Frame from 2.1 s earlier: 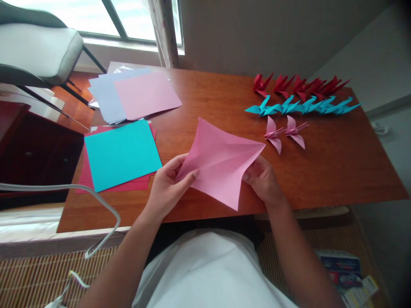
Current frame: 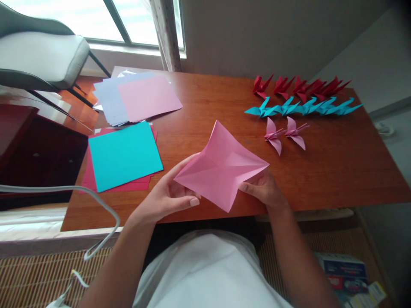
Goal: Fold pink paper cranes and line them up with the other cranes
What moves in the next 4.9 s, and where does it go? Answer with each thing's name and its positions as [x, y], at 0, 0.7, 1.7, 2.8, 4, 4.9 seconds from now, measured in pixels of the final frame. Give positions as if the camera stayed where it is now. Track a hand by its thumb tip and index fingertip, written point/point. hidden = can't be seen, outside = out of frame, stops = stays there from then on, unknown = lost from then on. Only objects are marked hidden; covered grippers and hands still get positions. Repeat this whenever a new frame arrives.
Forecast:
pink paper being folded into a crane: [220, 167] [217, 171] [217, 168] [218, 170] [216, 171] [215, 177]
left hand: [203, 200]/[201, 156] [206, 197]/[203, 167] [206, 194]/[205, 163] [203, 204]/[209, 158] [212, 180]/[208, 158] [211, 181]/[210, 170]
right hand: [236, 186]/[234, 164] [236, 189]/[233, 160] [242, 188]/[223, 155] [236, 194]/[222, 156] [220, 179]/[219, 156] [214, 183]/[219, 165]

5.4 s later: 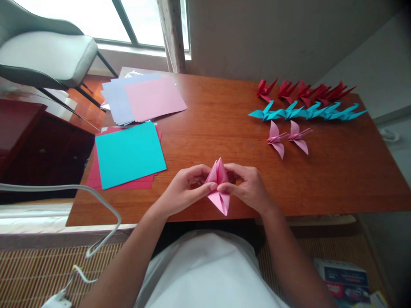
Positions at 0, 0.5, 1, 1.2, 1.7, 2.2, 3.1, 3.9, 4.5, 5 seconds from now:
pink paper being folded into a crane: [219, 185] [219, 178] [217, 187] [218, 185] [216, 187] [214, 188] [209, 178] [214, 175] [219, 165] [213, 164]
left hand: [219, 187]/[219, 182] [219, 181]/[217, 176] [221, 188]/[218, 185] [221, 186]/[215, 185] [218, 185]/[217, 180] [218, 186]/[211, 184] [217, 181]/[210, 181] [213, 182]/[210, 161] [212, 183]/[212, 173] [206, 179]/[211, 176]
right hand: [215, 190]/[215, 175] [222, 190]/[221, 158] [215, 187]/[214, 168] [224, 183]/[220, 160] [219, 176]/[216, 167] [225, 179]/[223, 169] [226, 185]/[221, 186] [222, 186]/[213, 184] [223, 180]/[221, 175] [224, 180]/[218, 173]

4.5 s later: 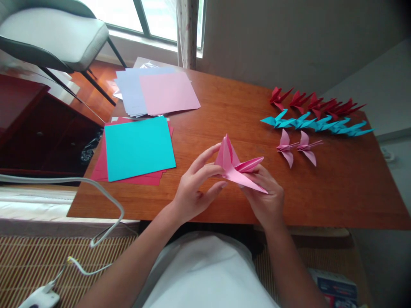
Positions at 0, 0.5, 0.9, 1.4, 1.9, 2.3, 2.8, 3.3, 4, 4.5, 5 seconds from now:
pink paper being folded into a crane: [234, 168] [229, 166] [230, 163] [231, 164] [224, 160] [216, 165] [220, 170] [220, 168] [224, 169] [222, 178] [222, 182]
left hand: [226, 186]/[229, 175] [220, 181]/[228, 179] [220, 182]/[225, 179] [219, 180]/[220, 175] [219, 174]/[217, 156] [224, 181]/[227, 155] [220, 172]/[229, 178] [224, 177]/[225, 159] [229, 191]/[227, 162] [232, 194]/[227, 155] [234, 193]/[232, 161]
right hand: [236, 184]/[235, 179] [237, 184]/[235, 176] [240, 180]/[247, 171] [237, 183]/[241, 180] [224, 182]/[230, 162] [224, 182]/[220, 167] [232, 176]/[229, 169] [237, 176]/[234, 172] [239, 181]/[233, 183] [235, 184]/[232, 184] [232, 185]/[232, 191]

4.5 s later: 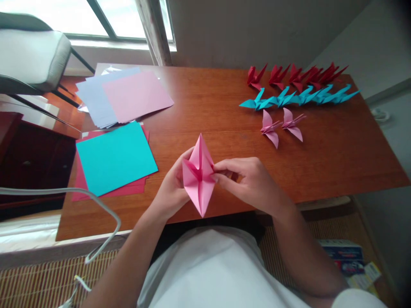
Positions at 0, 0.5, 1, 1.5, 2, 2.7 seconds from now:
pink paper being folded into a crane: [200, 175] [203, 178] [205, 179] [207, 177] stops
left hand: [212, 190]/[203, 151] [216, 187]/[209, 156] [214, 192]/[212, 162] [213, 190]/[213, 167] [211, 188]/[213, 165] [212, 188]/[213, 163]
right hand: [212, 178]/[210, 179] [213, 180]/[215, 186] [214, 177]/[215, 182] [219, 177]/[221, 182] [223, 180]/[226, 187] [218, 181]/[225, 188]

